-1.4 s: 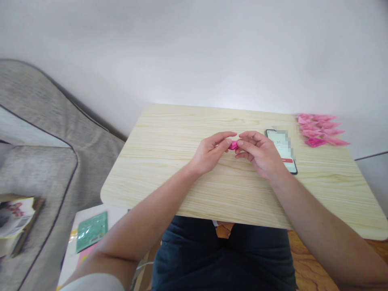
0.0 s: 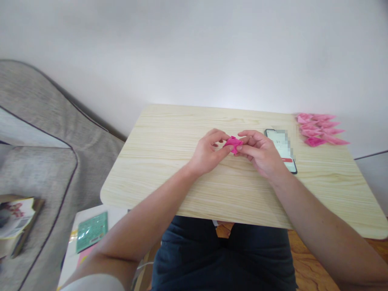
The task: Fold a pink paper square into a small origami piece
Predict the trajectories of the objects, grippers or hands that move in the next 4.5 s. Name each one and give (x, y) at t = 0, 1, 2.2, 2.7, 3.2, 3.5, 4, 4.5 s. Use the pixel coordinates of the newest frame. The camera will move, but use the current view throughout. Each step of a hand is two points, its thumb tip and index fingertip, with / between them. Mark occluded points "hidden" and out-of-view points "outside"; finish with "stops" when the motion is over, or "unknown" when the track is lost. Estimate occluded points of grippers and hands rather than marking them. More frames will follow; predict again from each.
left hand: (235, 146)/(232, 144) (233, 140)/(232, 138) (233, 147)/(233, 147) (234, 142)/(231, 137) (233, 144)/(229, 138) (231, 142)/(230, 133) (229, 147)/(227, 141) (226, 143)/(225, 140)
right hand: (237, 148)/(239, 136) (233, 148)/(234, 139) (235, 149)/(239, 147) (234, 147)/(241, 147) (236, 147)/(236, 142) (236, 143)/(238, 144) (241, 138)/(243, 141) (242, 139)/(244, 144)

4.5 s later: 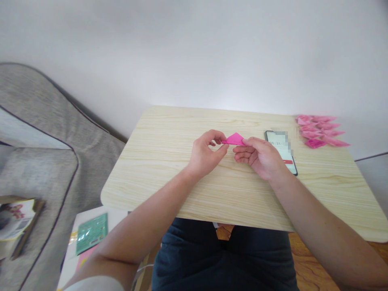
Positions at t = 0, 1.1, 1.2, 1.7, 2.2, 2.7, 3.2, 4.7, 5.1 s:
pink origami paper: (235, 140) (230, 148) (230, 148) (230, 151) (233, 147) (236, 144) (235, 148) (229, 149) (229, 144)
left hand: (226, 145)/(226, 141) (232, 151)/(230, 141) (231, 151)/(229, 140) (228, 149)/(227, 146) (229, 152)/(233, 150) (226, 145)/(230, 143) (235, 147)/(230, 142) (229, 152)/(227, 148) (227, 147)/(224, 141)
right hand: (243, 141)/(244, 146) (231, 154)/(233, 153) (230, 153)/(234, 153) (231, 153)/(234, 152) (234, 153)/(234, 153) (235, 151)/(237, 148) (235, 149)/(242, 148) (237, 145)/(238, 149) (240, 146)/(242, 141)

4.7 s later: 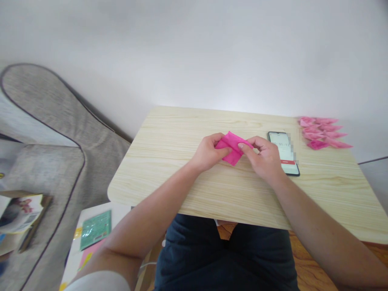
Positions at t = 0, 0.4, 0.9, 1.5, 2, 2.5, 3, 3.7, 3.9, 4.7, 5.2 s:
pink origami paper: (233, 148) (233, 143) (232, 149) (243, 175) (242, 181) stops
left hand: (232, 151)/(231, 147) (231, 146)/(228, 140) (227, 137)/(226, 134) (232, 169)/(241, 160) (237, 196)/(238, 195) (234, 192)/(234, 192) (230, 190)/(231, 191) (232, 194)/(233, 195) (232, 194)/(231, 195) (230, 192)/(227, 193) (228, 192)/(234, 189)
right hand: (240, 144)/(242, 148) (243, 146)/(246, 141) (244, 159)/(240, 145) (252, 194)/(248, 183) (258, 200)/(254, 198) (255, 196)/(254, 195) (252, 195)/(251, 190) (253, 197)/(251, 195) (253, 195)/(253, 195) (251, 192)/(256, 194) (251, 193)/(257, 193)

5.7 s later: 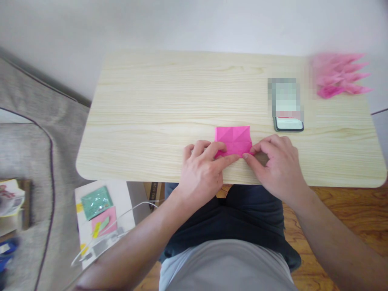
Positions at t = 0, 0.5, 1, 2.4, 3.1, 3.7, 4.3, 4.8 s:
pink origami paper: (233, 141) (234, 142) (233, 143) (230, 160) (233, 159) (232, 159) (233, 163) (233, 168)
left hand: (219, 163)/(239, 157) (215, 164)/(233, 159) (206, 165)/(220, 159) (227, 189)/(225, 172) (222, 168)/(223, 168) (217, 159)/(224, 152) (218, 159)/(228, 153) (236, 186)/(236, 184)
right hand: (246, 155)/(252, 154) (250, 155)/(254, 152) (256, 161)/(249, 157) (243, 188)/(236, 173) (251, 168)/(248, 167) (244, 159)/(246, 149) (243, 176)/(244, 158) (247, 186)/(244, 181)

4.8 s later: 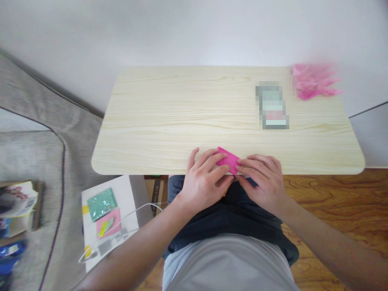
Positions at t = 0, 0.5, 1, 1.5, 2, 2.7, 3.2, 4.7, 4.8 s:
left hand: (230, 175)/(231, 174) (230, 170)/(229, 169) (228, 166)/(225, 166) (226, 166)/(223, 165) (224, 162)/(228, 157) (222, 161)/(225, 159) (229, 158)/(228, 157) (223, 167)/(231, 158) (224, 166)/(232, 158)
right hand: (241, 175)/(237, 170) (238, 174)/(238, 168) (239, 164)/(242, 164) (238, 163)/(240, 163) (237, 162)/(240, 162) (234, 160)/(239, 162) (236, 159)/(241, 161) (231, 181)/(232, 159) (233, 181)/(234, 160)

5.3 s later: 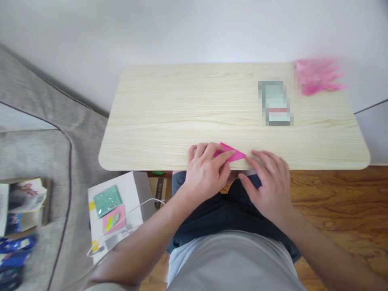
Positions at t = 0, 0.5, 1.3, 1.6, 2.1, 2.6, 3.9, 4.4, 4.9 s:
pink origami paper: (231, 153) (233, 160) (233, 154) (232, 153) (231, 154) (232, 154) (232, 156) (233, 157) (233, 162)
left hand: (229, 162)/(235, 153) (228, 172)/(234, 165) (229, 161)/(228, 164) (227, 162)/(226, 163) (225, 163)/(227, 159) (223, 164)/(232, 156) (231, 162)/(232, 159) (228, 157)/(231, 158) (218, 167)/(227, 168)
right hand: (243, 175)/(245, 158) (239, 160)/(237, 154) (239, 160)/(238, 158) (237, 161)/(236, 158) (236, 159)/(236, 159) (239, 164)/(235, 158) (237, 162)/(235, 158) (240, 162)/(238, 162) (244, 171)/(240, 166)

